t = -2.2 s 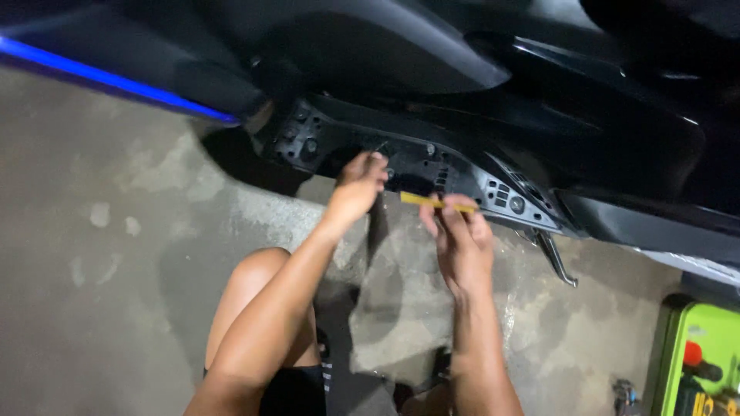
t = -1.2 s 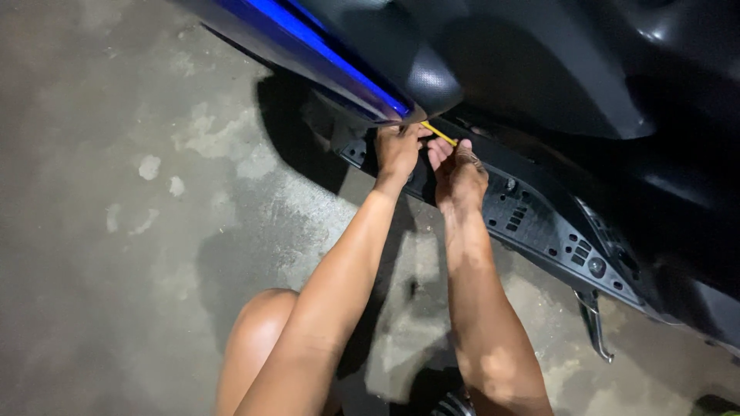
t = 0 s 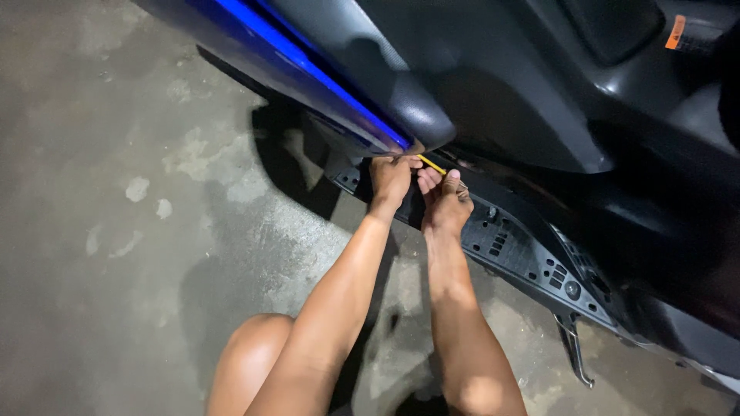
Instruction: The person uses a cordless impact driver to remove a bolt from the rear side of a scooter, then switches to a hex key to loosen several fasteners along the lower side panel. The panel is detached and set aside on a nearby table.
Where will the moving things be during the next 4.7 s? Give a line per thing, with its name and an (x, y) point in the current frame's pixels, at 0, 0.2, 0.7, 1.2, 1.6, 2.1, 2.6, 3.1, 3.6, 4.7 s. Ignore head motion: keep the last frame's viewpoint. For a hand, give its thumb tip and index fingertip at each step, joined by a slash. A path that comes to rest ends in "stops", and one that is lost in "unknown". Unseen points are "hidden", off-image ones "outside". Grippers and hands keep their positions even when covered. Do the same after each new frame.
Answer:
yellow hex key: (431, 164) (430, 164) (426, 154) (419, 149) (413, 144) (405, 139) (389, 170) (392, 170) stops
left hand: (407, 156)/(415, 159) (410, 153)/(415, 156) (407, 145)/(413, 146) (394, 133)/(413, 137) (392, 136)/(410, 137) (390, 155)/(407, 156) (371, 195)/(376, 190) (375, 192)/(380, 187) (382, 190)/(379, 177) (368, 173)/(359, 175)
right hand: (456, 172)/(441, 172) (457, 173)/(443, 173) (456, 154)/(447, 157) (411, 143)/(412, 131) (405, 148)/(404, 125) (405, 153)/(409, 144) (389, 162)/(382, 158) (395, 160)/(385, 157) (402, 158)/(390, 158) (400, 149)/(401, 160)

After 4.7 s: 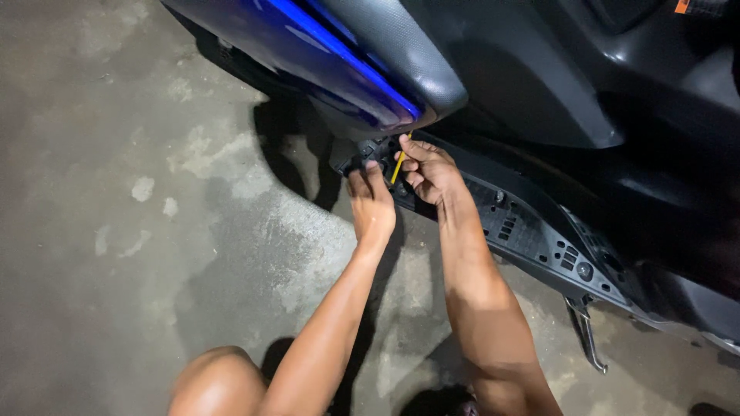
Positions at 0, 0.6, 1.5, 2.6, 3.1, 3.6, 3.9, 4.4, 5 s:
yellow hex key: (400, 161) (395, 164) (410, 205) (454, 291) (521, 326) (591, 296) (588, 311) (579, 296) (568, 261)
left hand: (373, 160)/(364, 163) (383, 174)/(394, 186) (400, 141)/(399, 139) (402, 124)/(391, 122) (392, 125)/(379, 124) (397, 120)/(404, 127) (410, 131)/(415, 138) (582, 295)/(569, 283) (552, 247)/(540, 258)
right hand: (404, 136)/(406, 147) (409, 138)/(394, 141) (411, 175)/(414, 190) (465, 264)/(458, 278) (544, 291)/(524, 298) (606, 286)/(582, 278) (592, 312)/(572, 302) (573, 305)/(579, 293) (601, 282)/(582, 278)

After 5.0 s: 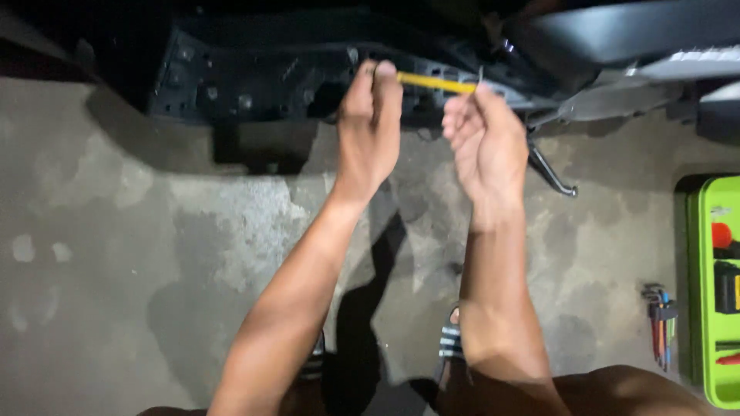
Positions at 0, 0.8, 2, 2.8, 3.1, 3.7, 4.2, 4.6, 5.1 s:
yellow hex key: (430, 82) (436, 56) (441, 55) hidden hidden (480, 43) (443, 45) (426, 53) (424, 55)
left hand: (388, 70)/(391, 94) (391, 43)/(394, 64) (405, 41)/(407, 65) (393, 58)/(388, 86) (396, 53)/(392, 83) outside/(472, 1) (419, 11)/(415, 29) (378, 43)/(388, 67) (369, 34)/(402, 49)
right hand: (486, 88)/(465, 97) (491, 62)/(469, 66) (488, 62)/(466, 64) (491, 67)/(475, 65) (489, 64)/(469, 62) (485, 56)/(472, 56) (479, 63)/(471, 58) (482, 58)/(463, 56) (481, 58)/(458, 56)

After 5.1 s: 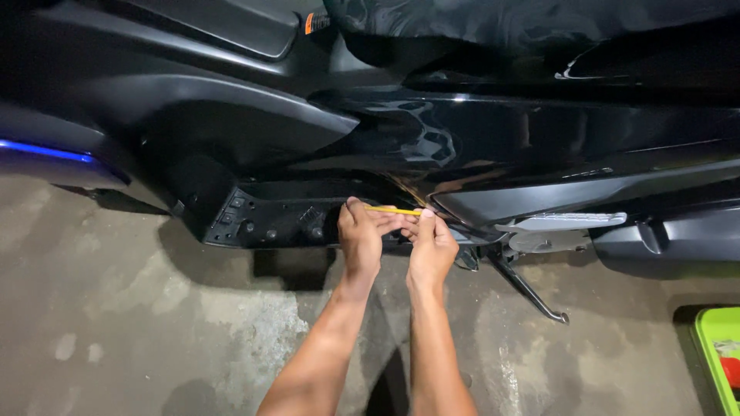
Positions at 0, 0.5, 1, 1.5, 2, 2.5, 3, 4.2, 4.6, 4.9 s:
yellow hex key: (391, 209) (396, 220) (381, 254) (425, 255) (428, 252) (429, 254) (431, 255) (437, 248) (436, 248) (430, 251)
left hand: (353, 198)/(377, 205) (371, 214)/(389, 225) (373, 223)/(390, 225) (423, 228)/(435, 217) (428, 221)/(440, 221) (427, 219)/(439, 220) (429, 219)/(441, 222) (439, 221)/(443, 237) (429, 214)/(445, 223) (430, 219)/(441, 234)
right hand: (429, 212)/(416, 210) (423, 213)/(416, 213) (395, 272)/(389, 276) (432, 284)/(422, 281) (434, 275)/(425, 272) (436, 275)/(424, 271) (440, 275)/(428, 270) (418, 265)/(426, 254) (445, 243)/(418, 251) (429, 246)/(425, 255)

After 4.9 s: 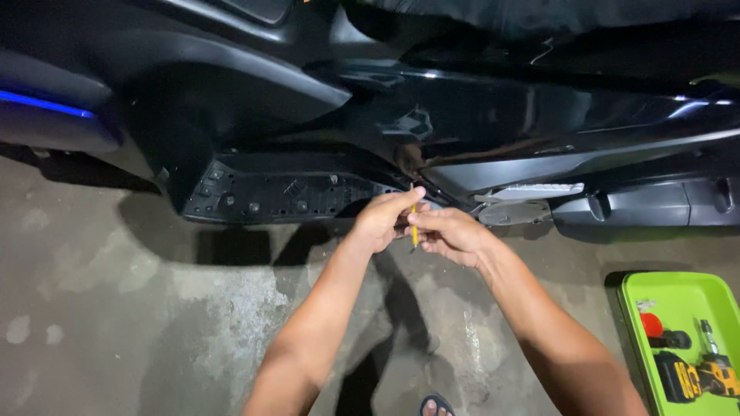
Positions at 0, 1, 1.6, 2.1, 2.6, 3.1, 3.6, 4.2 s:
yellow hex key: (414, 222) (414, 223) (415, 222) (412, 222) (401, 252) (384, 260) (356, 253) (252, 194)
left hand: (414, 192)/(423, 206) (415, 191)/(426, 206) (414, 190)/(422, 206) (405, 189)/(419, 199) (367, 194)/(373, 188) (237, 161)/(230, 160) (229, 156)/(235, 161) (235, 151)/(228, 152)
right hand: (413, 216)/(409, 225) (410, 212)/(400, 224) (412, 210)/(414, 221) (414, 213)/(406, 224) (401, 248)/(397, 254) (385, 257)/(381, 263) (356, 249)/(351, 258) (254, 193)/(248, 197)

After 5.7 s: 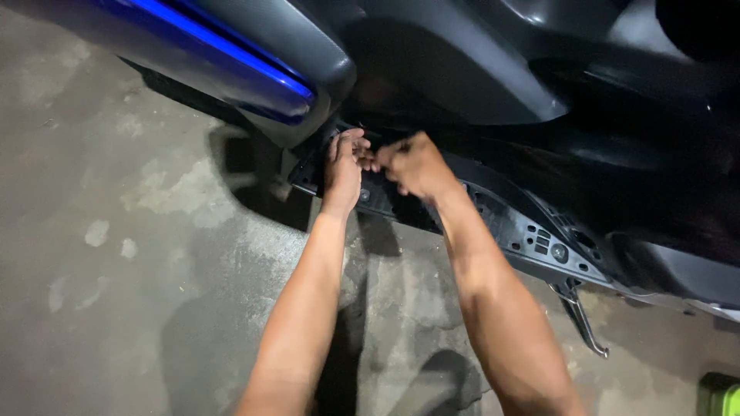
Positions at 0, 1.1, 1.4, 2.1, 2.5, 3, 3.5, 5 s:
yellow hex key: hidden (490, 286) (473, 285) (436, 303) (416, 311) (419, 320) (423, 333) (423, 333)
silver folding passenger footpeg: outside outside outside outside outside outside outside (682, 343)
left hand: (347, 135)/(360, 133) (421, 197)/(425, 178) (323, 192)/(324, 183) (354, 186)/(357, 167) (466, 188)/(454, 180) (367, 189)/(363, 183) (397, 196)/(395, 194) (634, 276)/(655, 286)
right hand: (379, 155)/(379, 168) (498, 305)/(492, 305) (486, 304)/(480, 303) (443, 311)/(441, 315) (424, 317)/(425, 318) (418, 325)/(423, 324) (534, 300)/(522, 302) outside

